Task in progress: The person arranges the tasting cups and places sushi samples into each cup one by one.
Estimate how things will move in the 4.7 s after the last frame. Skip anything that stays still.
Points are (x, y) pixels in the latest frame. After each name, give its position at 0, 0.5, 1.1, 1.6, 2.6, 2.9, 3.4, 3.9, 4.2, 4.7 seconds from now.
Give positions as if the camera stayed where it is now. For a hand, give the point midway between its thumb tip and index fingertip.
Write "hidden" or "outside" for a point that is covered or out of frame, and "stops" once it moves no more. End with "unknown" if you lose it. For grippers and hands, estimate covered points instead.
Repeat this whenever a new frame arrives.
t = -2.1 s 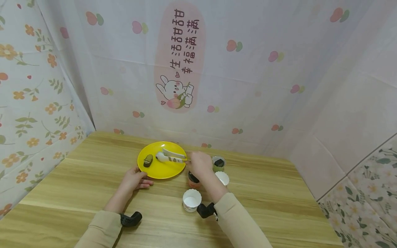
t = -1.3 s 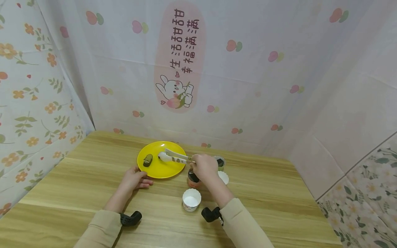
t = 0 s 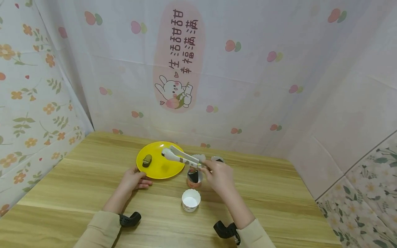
white-tipped metal tongs: (187, 159) (195, 162) (206, 168) (215, 171) (236, 174) (241, 177) (246, 180) (249, 182) stops
white and pale green sushi piece: (166, 152) (172, 154) (183, 158) (190, 161) (208, 164) (213, 166) (218, 169) (220, 173) stops
right hand: (202, 168) (211, 172) (224, 177) (233, 182) (252, 185) (258, 186) (262, 187) (265, 189) stops

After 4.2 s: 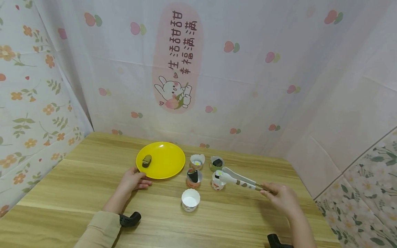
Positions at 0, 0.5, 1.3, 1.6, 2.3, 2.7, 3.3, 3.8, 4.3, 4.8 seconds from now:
white-tipped metal tongs: (247, 183) (247, 182) (246, 182) (246, 182) (240, 175) (236, 173) (223, 168) (213, 165) (201, 164) (193, 162)
right hand: (264, 189) (264, 189) (261, 189) (261, 188) (255, 183) (250, 181) (238, 177) (227, 173) (217, 171) (208, 166)

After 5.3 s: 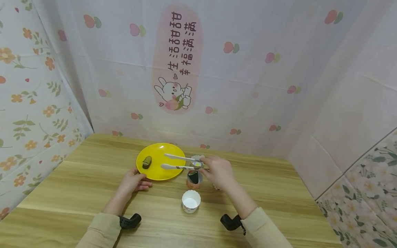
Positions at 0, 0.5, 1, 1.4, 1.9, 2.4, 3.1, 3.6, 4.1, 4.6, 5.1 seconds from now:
white-tipped metal tongs: (185, 163) (179, 161) (175, 159) (172, 157) (168, 154) (164, 153) (162, 153) (160, 154) (162, 155) (163, 155) (165, 156)
right hand: (201, 167) (194, 163) (188, 159) (185, 156) (180, 149) (175, 151) (171, 151) (171, 152) (173, 156) stops

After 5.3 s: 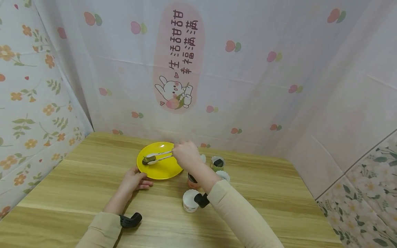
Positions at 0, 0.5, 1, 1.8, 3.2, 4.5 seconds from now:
white-tipped metal tongs: (167, 155) (169, 155) (171, 157) (179, 158) (199, 168) (215, 185)
seaweed sushi with olive-yellow topping: (149, 160) (150, 160) (149, 160) (156, 160) (171, 169) (186, 188)
right hand: (178, 156) (182, 156) (186, 155) (194, 161) (221, 166) (236, 181)

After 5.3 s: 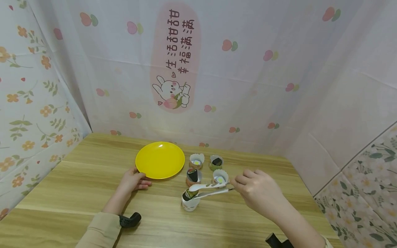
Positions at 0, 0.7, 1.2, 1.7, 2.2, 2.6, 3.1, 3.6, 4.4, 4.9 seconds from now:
white-tipped metal tongs: (216, 189) (216, 191) (216, 191) (216, 190) (218, 185) (219, 182) (222, 176) (229, 171) (246, 164) (255, 162)
right hand: (236, 186) (234, 188) (234, 188) (234, 187) (237, 184) (238, 184) (240, 180) (246, 177) (262, 175) (269, 176)

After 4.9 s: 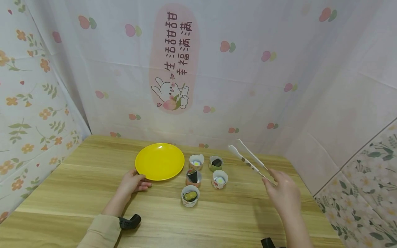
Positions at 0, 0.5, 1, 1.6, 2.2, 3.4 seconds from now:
white-tipped metal tongs: (254, 163) (259, 163) (262, 165) (263, 170) (264, 174) (262, 180)
right hand: (268, 176) (271, 177) (273, 179) (275, 185) (275, 189) (274, 197)

